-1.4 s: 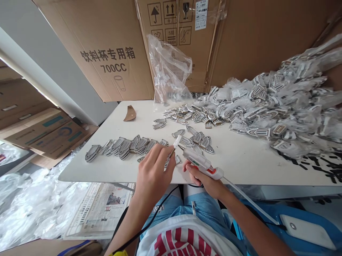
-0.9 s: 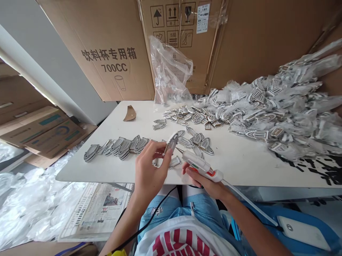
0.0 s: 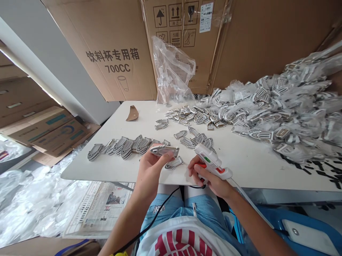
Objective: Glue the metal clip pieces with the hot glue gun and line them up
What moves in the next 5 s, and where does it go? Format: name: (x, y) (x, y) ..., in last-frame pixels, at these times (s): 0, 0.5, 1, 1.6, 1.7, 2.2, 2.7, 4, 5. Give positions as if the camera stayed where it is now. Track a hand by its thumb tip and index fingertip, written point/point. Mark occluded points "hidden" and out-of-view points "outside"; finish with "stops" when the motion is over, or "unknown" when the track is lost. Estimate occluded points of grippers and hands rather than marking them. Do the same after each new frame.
white hot glue gun: (212, 161) (209, 164) (205, 168) (205, 170) (205, 170) (205, 171) (205, 171) (203, 167) (206, 165)
pointed metal clip piece: (165, 151) (169, 154) (173, 156) (175, 160) (175, 160) (176, 161) (176, 161) (172, 156) (161, 153)
left hand: (172, 151)/(170, 152) (173, 151)/(165, 147) (175, 153)/(169, 145) (179, 157)/(172, 149) (179, 158)/(172, 149) (179, 158)/(173, 150) (180, 159)/(172, 149) (174, 159)/(177, 157) (165, 149)/(165, 145)
right hand: (194, 165)/(191, 170) (192, 169)/(189, 173) (190, 173)/(189, 182) (188, 174)/(190, 184) (187, 173)/(191, 184) (187, 173)/(188, 180) (187, 173)/(186, 179) (187, 172)/(187, 180) (189, 171)/(188, 175)

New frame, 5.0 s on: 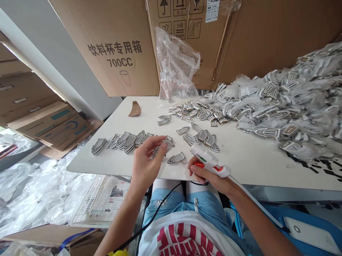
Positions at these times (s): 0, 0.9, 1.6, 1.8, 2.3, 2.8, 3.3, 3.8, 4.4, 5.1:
white hot glue gun: (209, 161) (210, 159) (209, 159) (209, 159) (211, 157) (211, 157) (210, 157) (211, 157) (213, 153) (214, 152)
pointed metal clip piece: (163, 147) (172, 156) (168, 151) (168, 152) (173, 152) (149, 150) (152, 154) stops
pointed metal clip piece: (183, 130) (183, 130) (183, 130) (183, 130) (183, 130) (183, 130) (183, 130) (183, 130) (181, 130) (179, 118)
left hand: (168, 144)/(167, 139) (181, 154)/(185, 151) (175, 147)/(175, 143) (175, 148)/(176, 144) (175, 150)/(178, 143) (157, 153)/(157, 145) (157, 157)/(159, 152) (155, 157)/(160, 153) (182, 133)/(182, 130) (185, 119)/(181, 123)
right hand: (191, 166)/(190, 170) (192, 166)/(191, 169) (191, 166)/(192, 170) (191, 166)/(191, 169) (193, 164)/(193, 168) (193, 163)/(193, 167) (192, 163)/(193, 167) (193, 163)/(193, 167) (196, 158)/(197, 162) (195, 157)/(196, 161)

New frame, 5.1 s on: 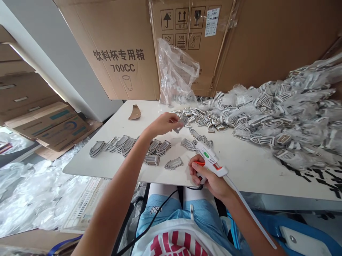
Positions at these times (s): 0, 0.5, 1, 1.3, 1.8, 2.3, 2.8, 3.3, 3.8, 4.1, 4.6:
white hot glue gun: (210, 159) (207, 162) (205, 170) (204, 172) (205, 174) (205, 174) (205, 174) (204, 170) stops
pointed metal clip piece: (178, 124) (170, 145) (175, 151) (178, 154) (178, 155) (178, 155) (178, 154) (176, 152) (178, 148) (177, 148) (174, 149)
left hand: (184, 126)/(180, 129) (174, 147)/(169, 147) (180, 153)/(174, 152) (181, 158)/(176, 156) (182, 159)/(176, 158) (182, 160)/(177, 159) (182, 160)/(176, 159) (178, 158)/(176, 156) (174, 157)/(179, 152) (174, 156)/(178, 151) (176, 153)/(175, 150)
right hand: (192, 163)/(193, 168) (190, 168)/(189, 169) (188, 177)/(188, 181) (187, 176)/(189, 184) (185, 176)/(192, 186) (185, 175)/(194, 185) (185, 175)/(192, 184) (187, 171)/(183, 175) (187, 171)/(185, 176) (187, 171)/(188, 181) (187, 172)/(184, 177)

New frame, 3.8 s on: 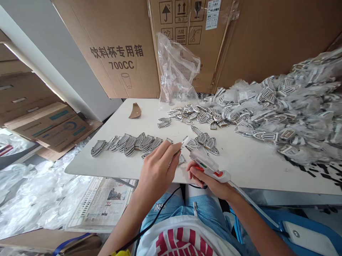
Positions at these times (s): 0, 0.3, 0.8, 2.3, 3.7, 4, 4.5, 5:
pointed metal clip piece: (182, 145) (180, 145) (178, 146) (171, 151) (178, 159) stops
left hand: (177, 154)/(182, 149) (178, 154)/(181, 148) (179, 150)/(178, 147) (177, 149)/(168, 144) (181, 154)/(178, 147) stops
right hand: (191, 168)/(189, 173) (191, 167)/(192, 178) (191, 169)/(188, 174) (193, 171)/(190, 176) (189, 172)/(193, 184) (189, 172)/(193, 185) (189, 172)/(193, 185) (189, 171)/(192, 183)

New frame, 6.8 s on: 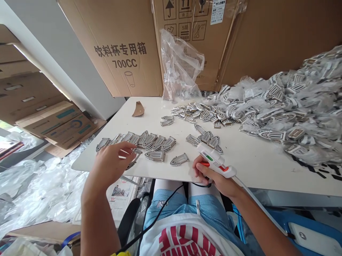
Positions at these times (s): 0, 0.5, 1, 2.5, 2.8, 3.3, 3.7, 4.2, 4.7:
white hot glue gun: (215, 160) (216, 157) (223, 153) (222, 152) (220, 154) (212, 163) stops
pointed metal clip piece: hidden hidden hidden (181, 141) (179, 142) (183, 143) (183, 145) stops
left hand: (134, 154)/(135, 149) (135, 158)/(138, 155) (172, 151)/(176, 150) (191, 144)/(183, 138) (185, 144)/(181, 143) (186, 147)/(182, 143) (187, 149)/(184, 147) (190, 151)/(186, 150) (190, 151)/(185, 150)
right hand: (197, 164)/(196, 170) (199, 161)/(198, 166) (208, 150)/(203, 153) (206, 151)/(202, 154) (201, 157)/(201, 162) (195, 166)/(194, 170) unknown

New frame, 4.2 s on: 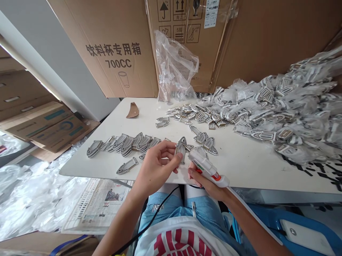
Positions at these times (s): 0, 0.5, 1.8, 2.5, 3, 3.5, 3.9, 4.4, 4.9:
white hot glue gun: (207, 167) (206, 167) (206, 164) (207, 165) (206, 164) (213, 164) stops
pointed metal clip piece: (180, 149) (180, 149) (178, 146) (180, 146) (178, 144) (176, 142) (173, 141) (166, 142) (169, 146)
left hand: (185, 154)/(181, 153) (185, 154)/(180, 153) (177, 154)/(178, 149) (175, 154)/(181, 148) (179, 150)/(179, 144) (179, 146)/(174, 143) (178, 146)/(173, 141) (176, 144)/(170, 139) (174, 144)/(166, 137)
right hand: (188, 168)/(193, 178) (188, 168)/(194, 179) (189, 166)/(190, 176) (188, 167)/(190, 175) (188, 168)/(188, 173) (194, 174)/(192, 174) stops

